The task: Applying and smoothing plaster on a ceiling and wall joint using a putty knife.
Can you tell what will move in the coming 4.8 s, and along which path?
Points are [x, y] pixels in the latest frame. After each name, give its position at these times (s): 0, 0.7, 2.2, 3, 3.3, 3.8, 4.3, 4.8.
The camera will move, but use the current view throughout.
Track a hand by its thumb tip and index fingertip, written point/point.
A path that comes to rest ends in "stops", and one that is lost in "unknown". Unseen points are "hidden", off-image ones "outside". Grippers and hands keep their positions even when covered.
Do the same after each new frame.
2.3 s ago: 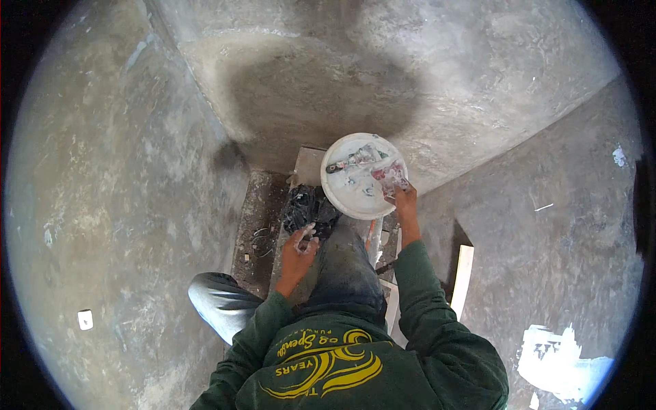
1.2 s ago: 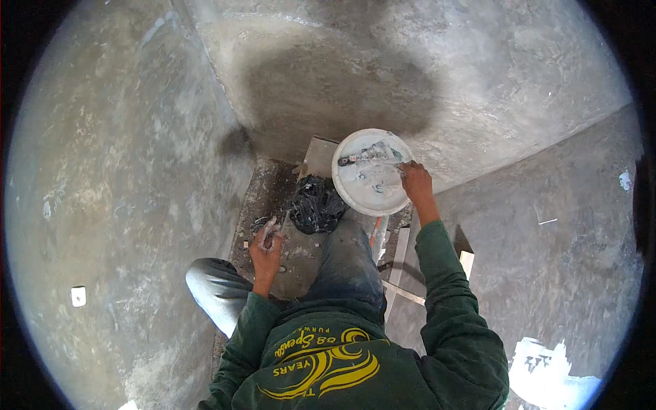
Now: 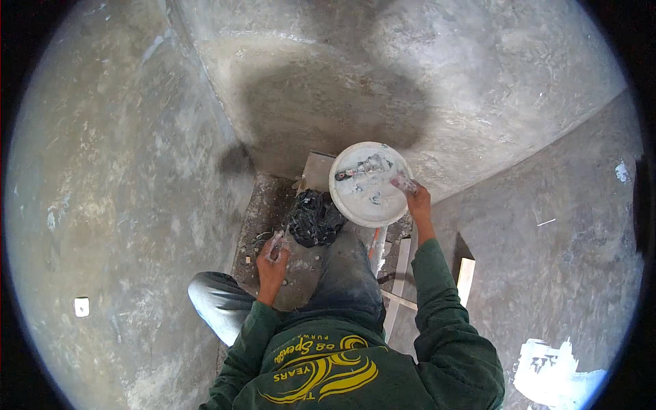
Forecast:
plaster-covered red scraper: [404, 183] [402, 188] [379, 192] [412, 195] [459, 223] [479, 224] [421, 244] [412, 260]
left hand: [284, 247]/[279, 233] [283, 246]/[278, 232] [363, 193]/[363, 192] [294, 266]/[283, 258] [300, 265]/[286, 254] [277, 248]/[276, 258] [270, 252]/[268, 264] [275, 250]/[273, 263]
right hand: [407, 191]/[407, 179] [404, 195]/[406, 184] [400, 200]/[381, 191] [429, 208]/[411, 187] [474, 237]/[458, 212] [484, 245]/[481, 211] [427, 256]/[421, 241] [419, 266]/[410, 258]

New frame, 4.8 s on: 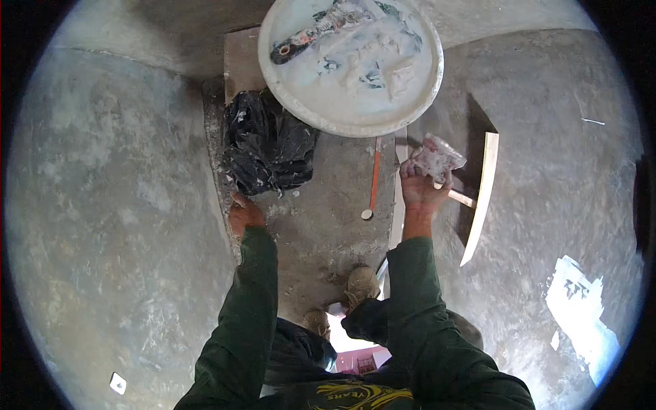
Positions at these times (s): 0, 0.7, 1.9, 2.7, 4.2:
plaster-covered red scraper: [438, 159] [422, 199] [422, 181] [413, 172] [508, 134]
grey work platform board: [323, 200] [318, 190] [330, 238] [330, 304] [330, 304]
left hand: [237, 192]/[243, 204] [227, 188]/[234, 204] [232, 182]/[235, 192] [302, 276]/[285, 253] [175, 257]/[151, 230]
right hand: [450, 170]/[432, 154] [414, 201]/[420, 201] [411, 180]/[420, 187] [401, 173]/[414, 181] [509, 176]/[502, 124]

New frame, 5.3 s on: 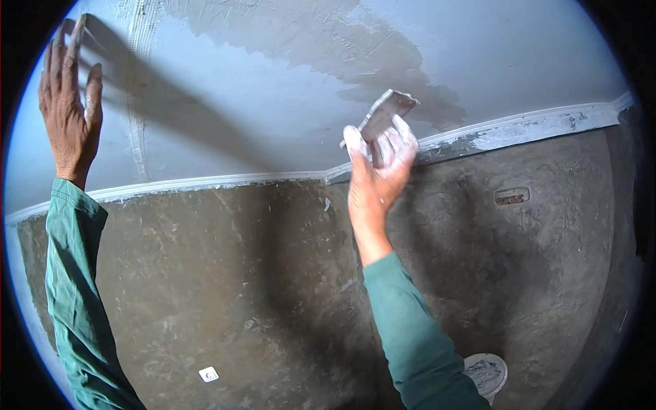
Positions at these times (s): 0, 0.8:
plaster-covered red scraper: [385, 116] [348, 67]
right hand: [346, 134]/[394, 118] [313, 70]/[352, 75]

